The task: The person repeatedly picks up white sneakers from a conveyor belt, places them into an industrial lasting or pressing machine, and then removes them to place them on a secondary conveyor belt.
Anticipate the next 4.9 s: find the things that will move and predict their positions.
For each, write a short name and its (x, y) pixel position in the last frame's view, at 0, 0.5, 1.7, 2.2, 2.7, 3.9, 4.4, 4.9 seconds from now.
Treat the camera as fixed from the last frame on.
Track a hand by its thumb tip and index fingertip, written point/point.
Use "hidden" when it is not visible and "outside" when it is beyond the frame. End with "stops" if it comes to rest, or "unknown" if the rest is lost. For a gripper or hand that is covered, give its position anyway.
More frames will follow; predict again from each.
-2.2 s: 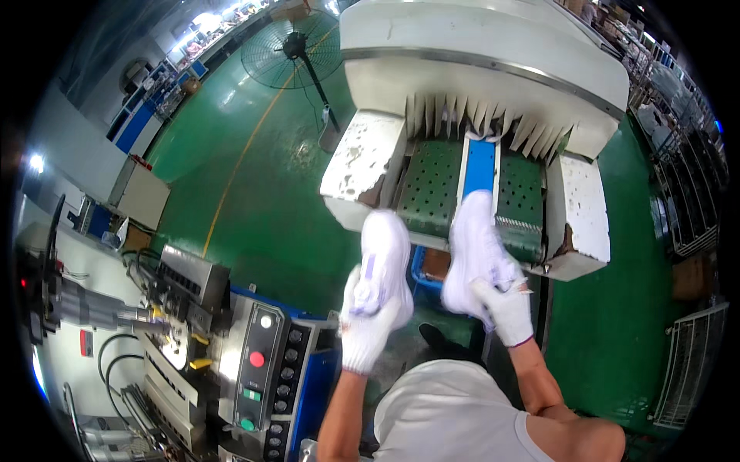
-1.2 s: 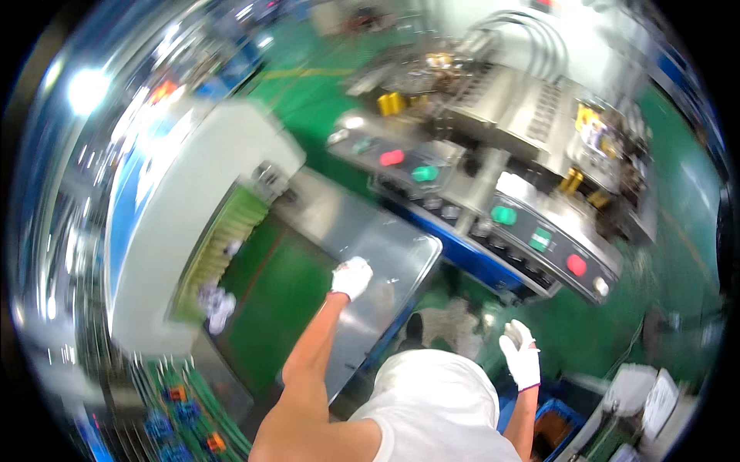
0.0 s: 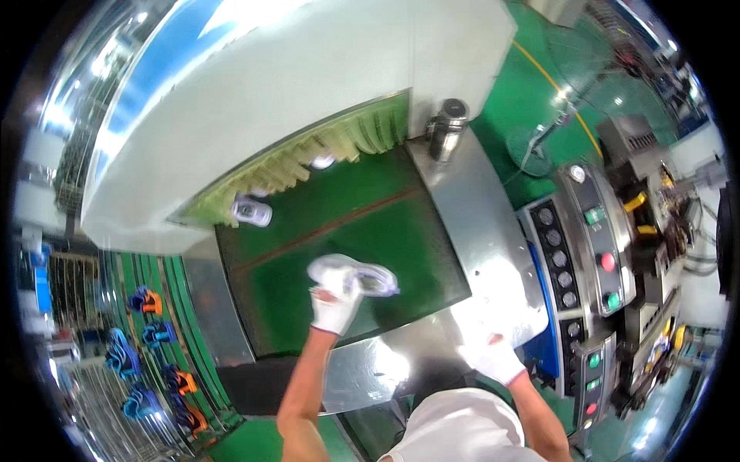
white sneaker: (354, 276) (640, 396) (654, 390) (646, 333) (655, 338) stops
white sneaker: (680, 366) (680, 366) (675, 363) (490, 333) (457, 313) (503, 331) stops
left hand: (357, 281)/(357, 272) (611, 375)/(630, 363) (653, 362)/(659, 347) (475, 335)/(461, 310) (450, 321)/(430, 305) (498, 394)/(495, 383) (528, 406)/(521, 395) (527, 434)/(521, 425)
right hand: (465, 350)/(476, 323) (583, 387)/(590, 372) (640, 398)/(644, 395) (645, 323)/(645, 331) (628, 402)/(641, 401) (528, 400)/(526, 399) (526, 400)/(524, 400) (510, 407)/(509, 404)

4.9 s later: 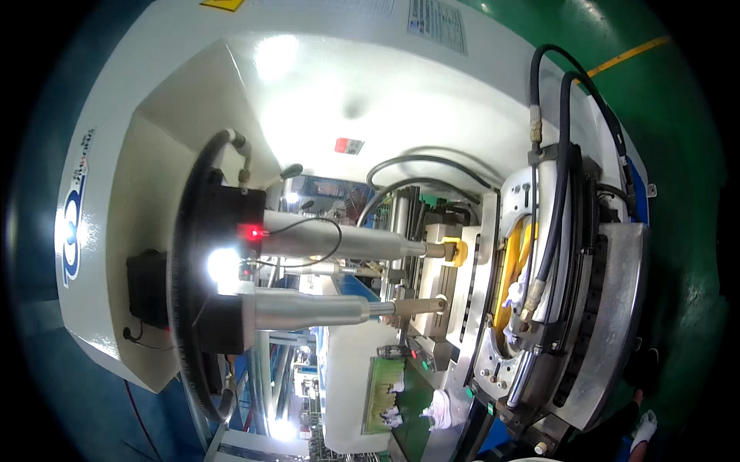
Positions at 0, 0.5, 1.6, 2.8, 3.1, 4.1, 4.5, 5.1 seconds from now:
left hand: outside (484, 452)/(483, 445) (382, 359)/(374, 352) (227, 254)/(225, 238) (225, 258)/(228, 242) (348, 321)/(332, 313) (435, 397)/(440, 387) (449, 413)/(452, 405)

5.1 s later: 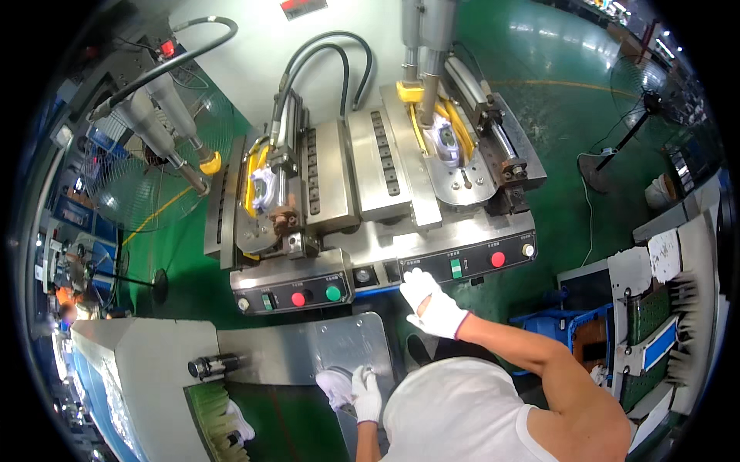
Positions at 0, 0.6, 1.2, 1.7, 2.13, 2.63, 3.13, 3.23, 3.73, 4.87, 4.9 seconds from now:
left hand: (370, 375)/(361, 368) (364, 366)/(357, 356) (412, 355)/(403, 352) (448, 362)/(438, 363) (467, 371)/(458, 374) (496, 369)/(486, 371) (501, 374)/(491, 376) (498, 376)/(487, 377) (481, 395)/(469, 395) (433, 392)/(426, 394) (434, 395)/(426, 397)
right hand: (411, 316)/(408, 287) (502, 359)/(513, 352) (512, 282)/(513, 288) (510, 283)/(512, 285) (519, 300)/(519, 301) unknown

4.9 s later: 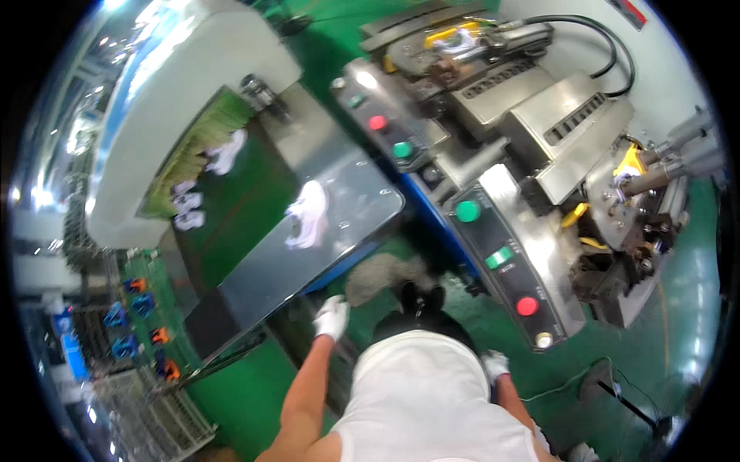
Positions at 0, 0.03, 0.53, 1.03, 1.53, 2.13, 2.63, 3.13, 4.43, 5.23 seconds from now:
white sneaker: (460, 43) (460, 43) (460, 43) (460, 43) (460, 43) (460, 43) (460, 43) (441, 38) (252, 215) (285, 234)
white sneaker: (227, 152) (227, 152) (227, 152) (227, 152) (216, 162) (259, 199) (318, 157) (479, 134) (416, 28) (458, 57)
left hand: (345, 303)/(340, 298) (342, 305)/(337, 299) (288, 262)/(283, 255) (313, 215)/(313, 211) (245, 152)/(240, 144) (253, 195)/(249, 190) (307, 142)/(311, 124) (433, 43)/(430, 29) (248, 222)/(239, 217) (289, 255)/(275, 243)
right hand: (481, 355)/(483, 350) (479, 353)/(480, 350) (464, 335)/(463, 335) (431, 324)/(436, 321) (430, 376)/(439, 377) (374, 267)/(391, 265) (348, 167)/(335, 163) (487, 153)/(492, 133) (422, 28)/(431, 27) (455, 57)/(467, 61)

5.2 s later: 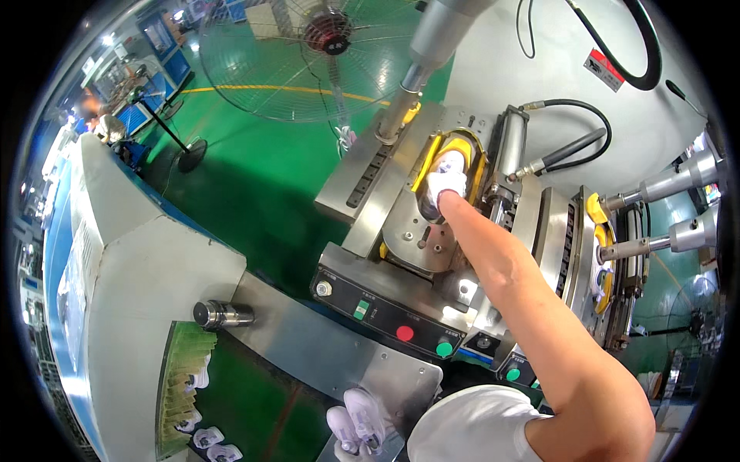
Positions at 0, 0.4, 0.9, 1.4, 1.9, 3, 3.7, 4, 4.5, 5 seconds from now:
left hand: (360, 445)/(338, 441) (362, 440)/(340, 436) (308, 314)/(284, 281) outside outside outside outside (342, 25)/outside (347, 418)/(328, 408) (363, 419)/(351, 408)
right hand: (437, 175)/(448, 173) (427, 174)/(443, 164) outside outside (431, 7)/outside (438, 2)/(448, 1) outside/(457, 0) outside (484, 136)/(488, 102) (435, 380)/(441, 347)

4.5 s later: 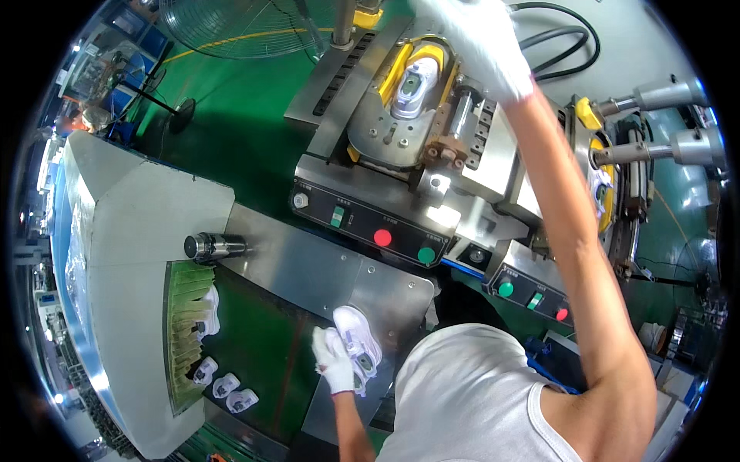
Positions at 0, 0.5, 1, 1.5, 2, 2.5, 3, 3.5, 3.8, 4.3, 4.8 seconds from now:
white sneaker: (358, 340) (358, 340) (358, 340) (358, 340) (363, 323) (384, 335) (531, 404) outside outside hidden hidden
white sneaker: (338, 356) (338, 356) (338, 356) (338, 356) (340, 346) (345, 340) (524, 380) (603, 436) (604, 439) hidden hidden
left hand: (337, 334)/(319, 324) (356, 337)/(345, 326) (353, 330)/(344, 322) (363, 332)/(356, 326) (362, 364)/(335, 357) (354, 357)/(332, 344) (499, 408)/(519, 381) (592, 443)/(607, 433) (590, 445)/(605, 436) (331, 346)/(324, 339) (257, 398)/(243, 402)
right hand: (434, 12)/outside (423, 291)/(428, 252) (476, 338)/(479, 311) (470, 346)/(467, 322) (379, 349)/(382, 317) (383, 348)/(389, 339) (519, 426)/(528, 419) outside outside (510, 361)/(513, 345) (484, 354)/(490, 339)

